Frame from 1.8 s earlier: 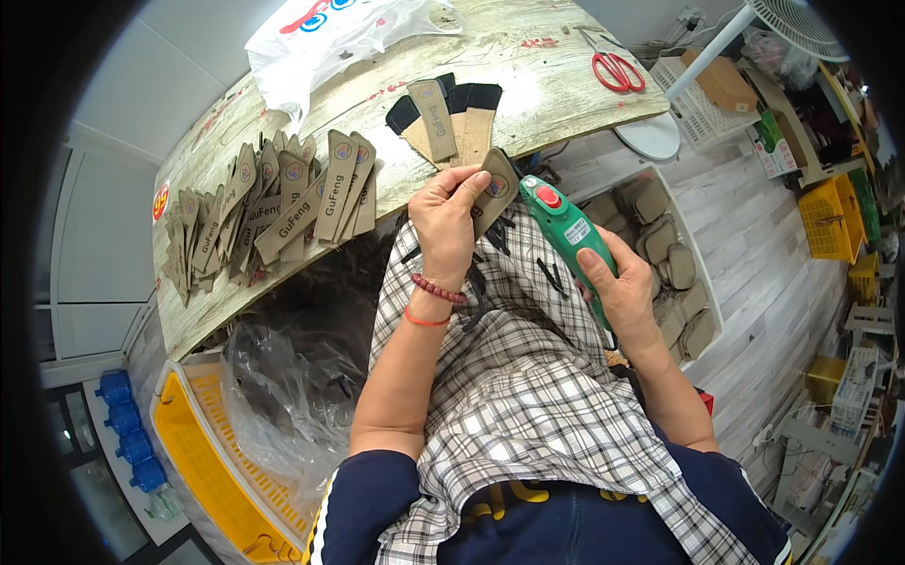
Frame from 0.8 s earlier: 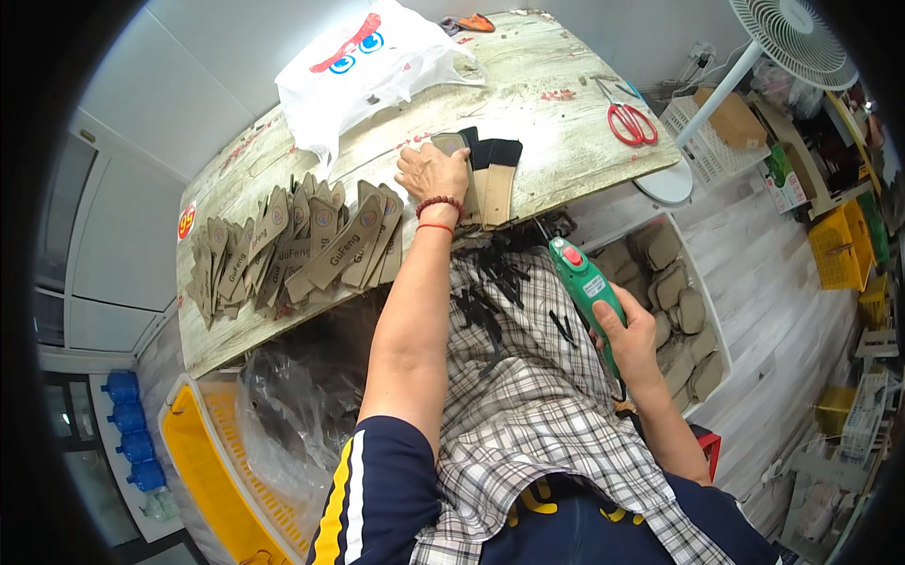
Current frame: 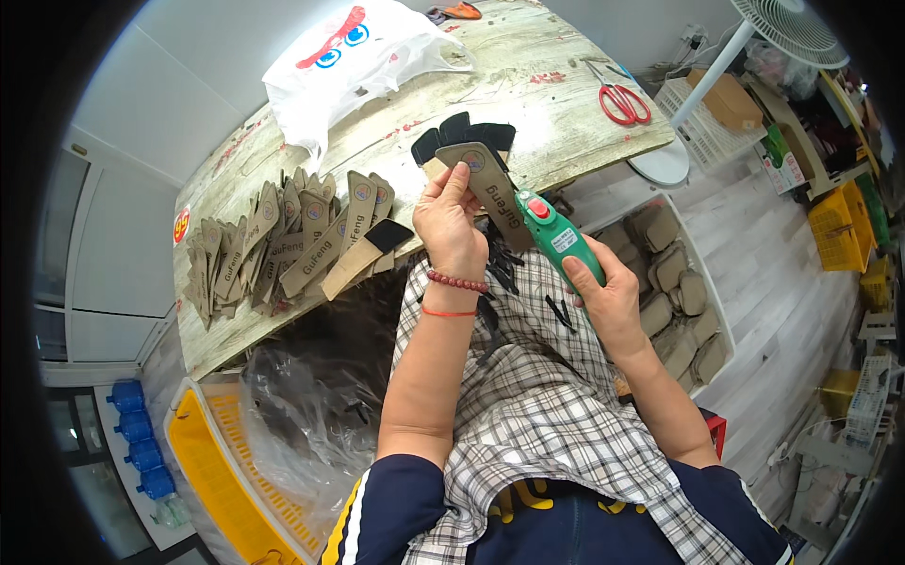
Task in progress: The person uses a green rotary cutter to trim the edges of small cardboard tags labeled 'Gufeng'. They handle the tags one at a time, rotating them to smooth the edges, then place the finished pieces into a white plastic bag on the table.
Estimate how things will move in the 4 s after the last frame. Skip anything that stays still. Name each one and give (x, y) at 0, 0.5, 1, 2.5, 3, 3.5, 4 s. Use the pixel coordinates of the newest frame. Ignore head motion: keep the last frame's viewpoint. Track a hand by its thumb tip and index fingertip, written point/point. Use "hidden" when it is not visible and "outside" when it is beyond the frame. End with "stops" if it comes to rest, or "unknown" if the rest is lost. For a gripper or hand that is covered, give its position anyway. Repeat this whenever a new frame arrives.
green electric cutter: (561, 242) (573, 240) (576, 247) (606, 241) (598, 271) (587, 279) (586, 276)
brown GuFeng tag: (492, 192) (518, 219) (499, 208) (469, 186) (469, 166) (473, 180) (477, 182)
left hand: (459, 164)/(461, 163) (496, 191)/(498, 189) (489, 188)/(493, 182) (450, 149)/(448, 148) (461, 214)/(464, 208) (504, 216)/(504, 213) (508, 217)/(507, 214)
right hand: (567, 259)/(571, 238) (582, 257)/(583, 239) (587, 265)/(584, 247) (616, 258)/(609, 242) (607, 289)/(604, 269) (597, 300)/(601, 280) (596, 296)/(596, 278)

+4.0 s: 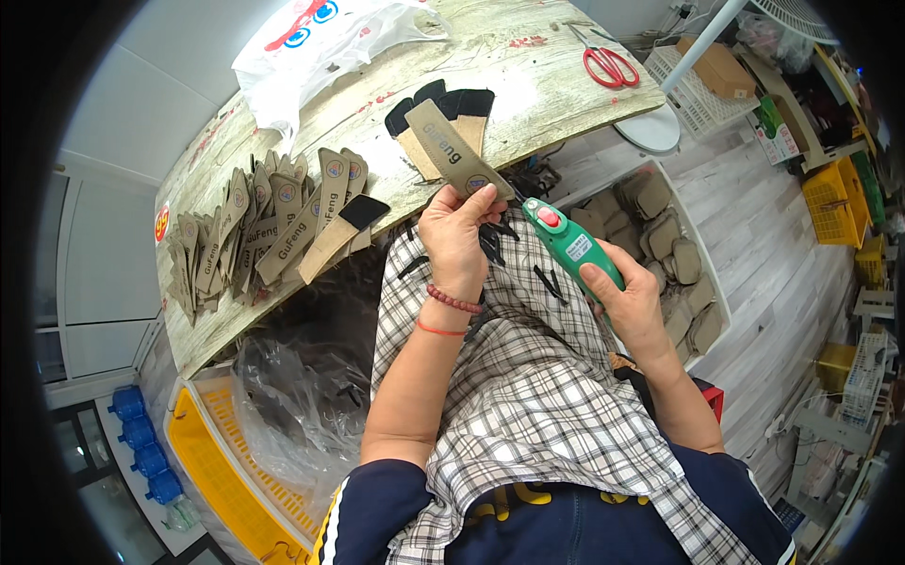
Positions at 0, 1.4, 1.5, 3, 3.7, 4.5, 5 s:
green electric cutter: (573, 246) (588, 217) (585, 214) (577, 217) (593, 208) (572, 213) (563, 213)
brown GuFeng tag: (451, 151) (304, 202) stops
brown GuFeng tag: (471, 123) (461, 85) (458, 84) (506, 169) (336, 194) (347, 194) (347, 194)
brown GuFeng tag: hidden hidden hidden (462, 126) (462, 126) (433, 116) (488, 160)
left hand: (486, 186)/(485, 183) (457, 106)/(448, 104) (449, 103)/(445, 102) (488, 159)/(492, 153) (362, 151)/(334, 145) (427, 110)/(423, 108) (452, 131)/(453, 128)
right hand: (583, 268)/(583, 248) (598, 232)/(593, 219) (597, 231)/(592, 218) (591, 233)/(585, 217) (603, 224)/(597, 209) (584, 229)/(579, 216) (571, 230)/(572, 215)

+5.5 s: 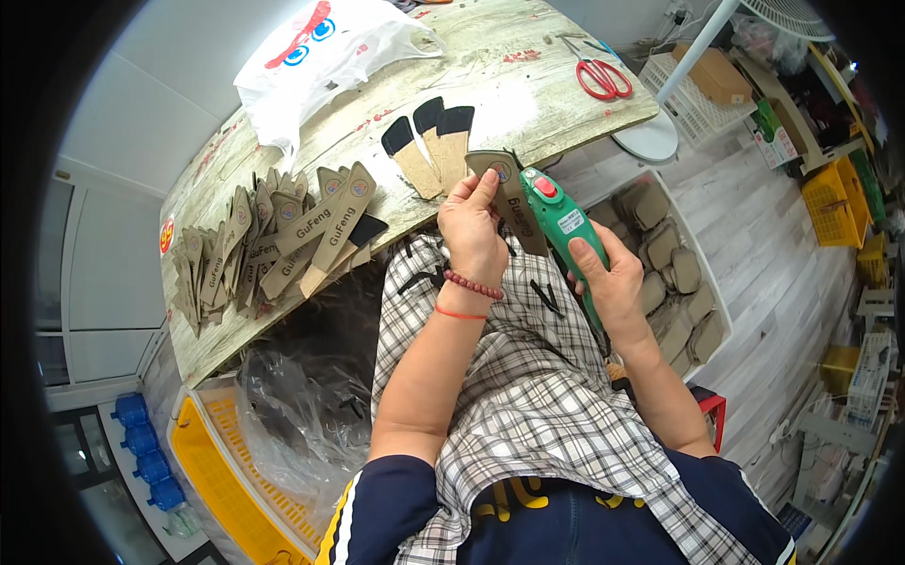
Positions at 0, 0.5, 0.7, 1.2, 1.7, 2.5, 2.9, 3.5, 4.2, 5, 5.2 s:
green electric cutter: (564, 223) (567, 232) (569, 226) (582, 218) (572, 221) (556, 221) (566, 219) (568, 217) (566, 224) (578, 229) (564, 218)
brown GuFeng tag: (512, 201) (489, 187) (498, 193) (332, 211) (339, 210) stops
brown GuFeng tag: (454, 145) (454, 145) (454, 145) (454, 145) (438, 111) (499, 184) (495, 201) (499, 195) (480, 194) (365, 241) (365, 241)
brown GuFeng tag: (433, 136) (433, 136) (433, 136) (433, 136) (433, 136) (433, 136) (433, 136) (433, 136) (433, 136) (444, 108) (442, 143)
left hand: (489, 170)/(490, 170) (475, 168)/(481, 163) (486, 177)/(492, 174) (361, 157)/(329, 159) (432, 123)/(428, 123) (470, 154)/(475, 153) (482, 166)/(484, 162) (493, 179)/(498, 175) (473, 169)/(468, 172) (439, 119)/(432, 121) (421, 121)/(425, 117)
right hand: (574, 241)/(573, 225) (580, 246)/(575, 231) (580, 244)/(575, 228) (593, 236)/(587, 220) (583, 236)/(578, 222) (565, 239)/(565, 224) (575, 236)/(573, 220) (579, 234)/(575, 218) (578, 242)/(575, 219) (589, 245)/(586, 231) (573, 233)/(570, 218)

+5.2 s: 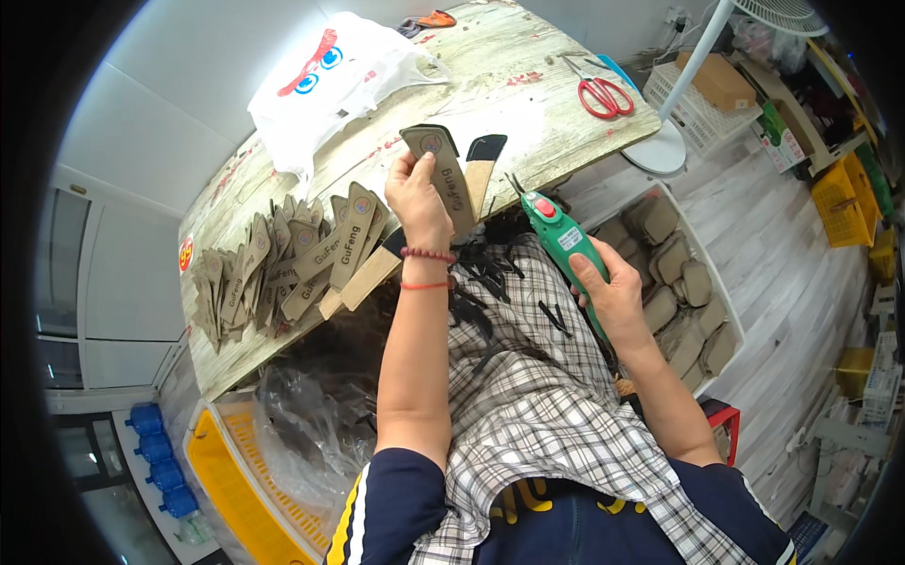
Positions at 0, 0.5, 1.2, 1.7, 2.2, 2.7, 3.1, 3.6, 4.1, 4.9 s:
green electric cutter: (566, 242) (557, 245) (563, 248) (568, 241) (564, 243) (548, 257) (552, 258) (553, 259) (550, 256) (579, 252)
brown GuFeng tag: (444, 177) (501, 213) (488, 212) (497, 222) (477, 220) (429, 223) (461, 227) (455, 231) (456, 234) (347, 241)
brown GuFeng tag: (479, 172) (479, 172) (479, 172) (479, 172) (479, 172) (479, 172) (479, 172) (479, 172) (479, 172) (464, 144)
left hand: (427, 151)/(430, 147) (475, 183)/(477, 179) (479, 196)/(484, 192) (490, 209)/(491, 209) (476, 198)/(472, 198) (427, 201)/(423, 207) (462, 205)/(455, 209) (457, 210)/(450, 215) (457, 215)/(452, 217) (465, 162)/(458, 152)
right hand: (573, 256)/(572, 240) (566, 265)/(568, 246) (574, 266)/(575, 248) (578, 258)/(575, 242) (576, 264)/(573, 241) (560, 275)/(559, 254) (566, 278)/(563, 257) (567, 279)/(562, 257) (565, 273)/(561, 252) (589, 264)/(585, 253)

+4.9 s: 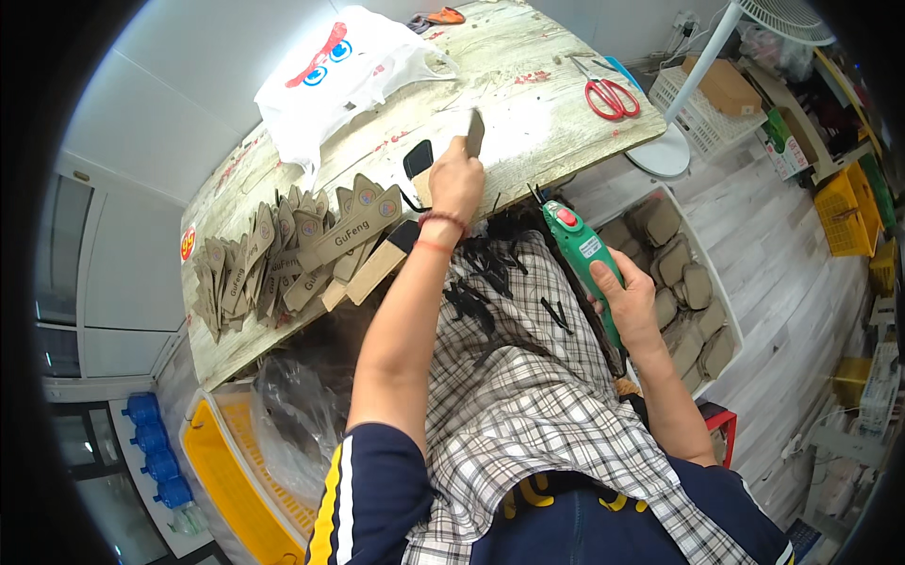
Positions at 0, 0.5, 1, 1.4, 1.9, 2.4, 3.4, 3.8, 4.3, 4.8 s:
green electric cutter: (584, 250) (557, 260) (560, 257) (567, 254) (568, 248) stops
brown GuFeng tag: (474, 138) (484, 213) (505, 225) (498, 229) (503, 227) (491, 222) (361, 232) stops
brown GuFeng tag: (421, 172) (421, 172) (421, 172) (421, 172) (421, 172) (421, 172) (447, 140) (495, 207) (520, 226) (499, 213)
left hand: (473, 157)/(466, 147) (461, 189)/(460, 182) (487, 201)/(486, 196) (488, 204)/(496, 204) (499, 214)/(504, 220) (488, 206)/(486, 211) (445, 153)/(440, 150) (477, 171)/(473, 170) (501, 195)/(502, 194) (491, 195)/(494, 191)
right hand: (594, 262)/(590, 251) (564, 276)/(568, 258) (567, 273)/(571, 256) (577, 271)/(576, 253) (578, 266)/(576, 250) (591, 270)/(589, 248) (591, 263)/(588, 250) (576, 266)/(579, 251) (579, 265)/(580, 250) (584, 266)/(583, 252)

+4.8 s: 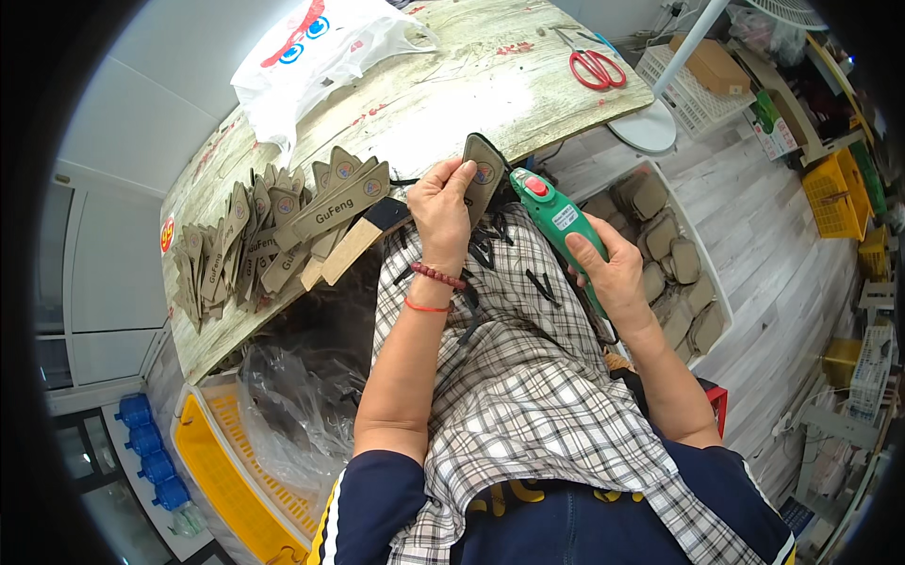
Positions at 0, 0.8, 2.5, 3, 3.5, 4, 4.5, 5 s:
green electric cutter: (560, 218) (571, 213) (575, 245) (575, 241) (561, 221) (548, 224) (506, 204) (496, 154)
brown GuFeng tag: (334, 208) (334, 208) (334, 208) (334, 208) (334, 208) (334, 208) (305, 216) (310, 207)
brown GuFeng tag: (479, 178) (481, 187) (456, 145) (476, 152) (443, 170) (316, 174) (307, 156) (309, 152)
left hand: (471, 164)/(474, 160) (477, 172)/(478, 171) (487, 179)/(473, 174) (500, 189)/(489, 181) (467, 191)/(456, 185) (386, 195)/(372, 167) (368, 176)/(362, 159) (372, 155)/(369, 154)
right hand: (571, 236)/(569, 222) (583, 234)/(581, 214) (585, 265)/(586, 246) (586, 259)/(587, 240) (573, 238)/(570, 224) (556, 236)/(558, 223) (516, 219)/(520, 206) (503, 169)/(516, 158)

